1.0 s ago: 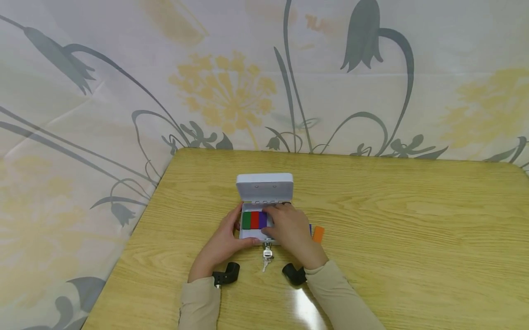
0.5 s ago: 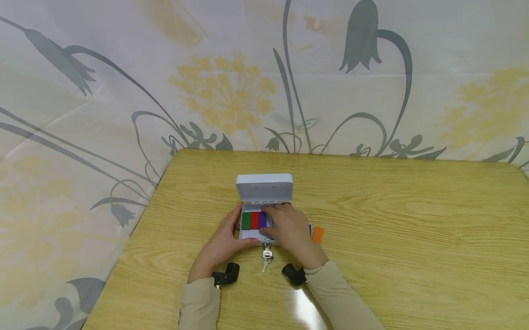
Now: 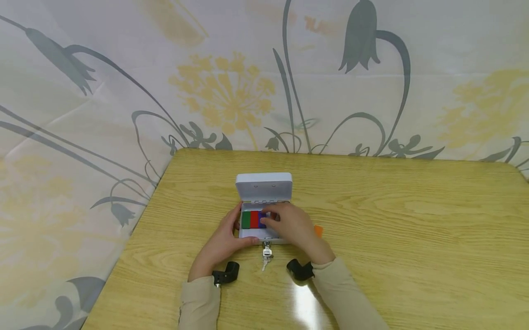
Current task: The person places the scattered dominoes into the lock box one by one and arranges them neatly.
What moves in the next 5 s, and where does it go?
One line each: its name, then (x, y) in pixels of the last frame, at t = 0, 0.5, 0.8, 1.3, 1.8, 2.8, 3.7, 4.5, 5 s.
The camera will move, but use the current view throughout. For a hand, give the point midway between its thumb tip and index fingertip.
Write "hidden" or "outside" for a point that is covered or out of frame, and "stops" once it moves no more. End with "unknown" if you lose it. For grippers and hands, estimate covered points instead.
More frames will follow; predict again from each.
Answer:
orange domino: (318, 232) (318, 232) (318, 232) (318, 232) (318, 232) (318, 232) (318, 234) (319, 224) (313, 221)
right hand: (263, 218) (268, 217) (271, 215) (283, 209) (294, 210) (317, 224) (317, 233) (318, 223) (312, 220)

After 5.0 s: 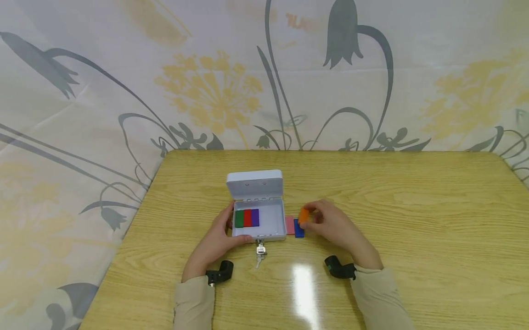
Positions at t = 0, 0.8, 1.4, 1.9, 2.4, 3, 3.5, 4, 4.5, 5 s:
orange domino: (304, 216) (280, 215) (275, 216) (276, 215) (275, 213) (268, 213) (265, 213) (265, 213) (263, 214) (263, 216)
right hand: (304, 216) (281, 217) (276, 217) (276, 215) (274, 213) (269, 213) (266, 214) stops

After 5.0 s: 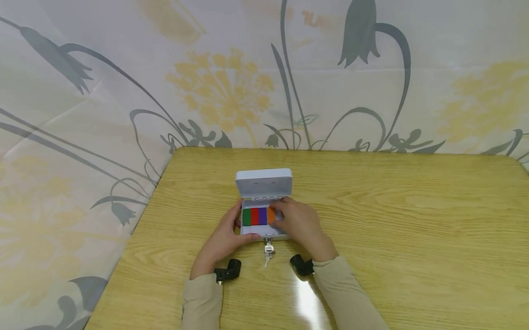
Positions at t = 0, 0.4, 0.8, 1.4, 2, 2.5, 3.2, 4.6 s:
right hand: (273, 216) (272, 216) (272, 216) (275, 211) (285, 211) (296, 213) (305, 219) (310, 229)

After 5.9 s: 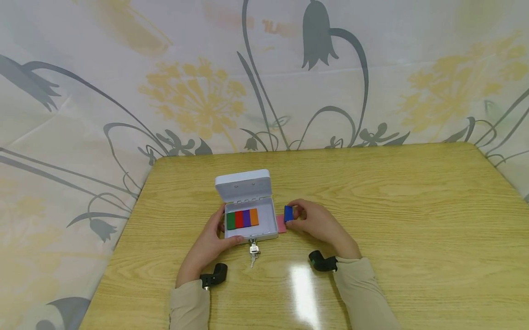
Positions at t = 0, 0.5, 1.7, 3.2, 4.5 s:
blue domino: (288, 214) (284, 208) (267, 212) (261, 212) (260, 215)
right hand: (289, 215) (285, 209) (268, 212) (262, 212) (260, 214)

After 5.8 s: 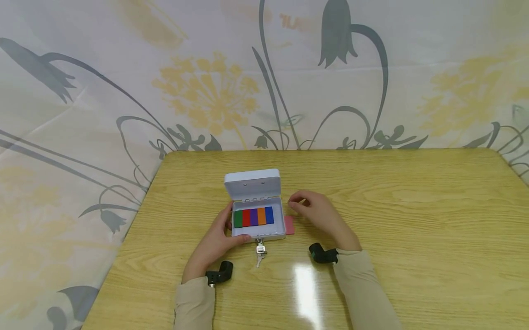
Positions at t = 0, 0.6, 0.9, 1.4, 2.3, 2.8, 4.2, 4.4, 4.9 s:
pink domino: (289, 225) (289, 225) (289, 225) (288, 224) (288, 224) (290, 218) (286, 206) (282, 207) (278, 211)
right hand: (290, 203) (291, 209) (291, 213) (288, 223) (289, 224) (290, 217) (286, 204) (282, 207) (278, 209)

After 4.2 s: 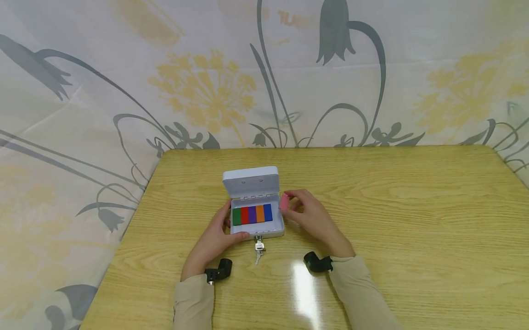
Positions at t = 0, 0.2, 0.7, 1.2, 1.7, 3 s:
pink domino: (284, 204) (281, 205) (277, 208) stops
right hand: (285, 202) (281, 204) (277, 207) stops

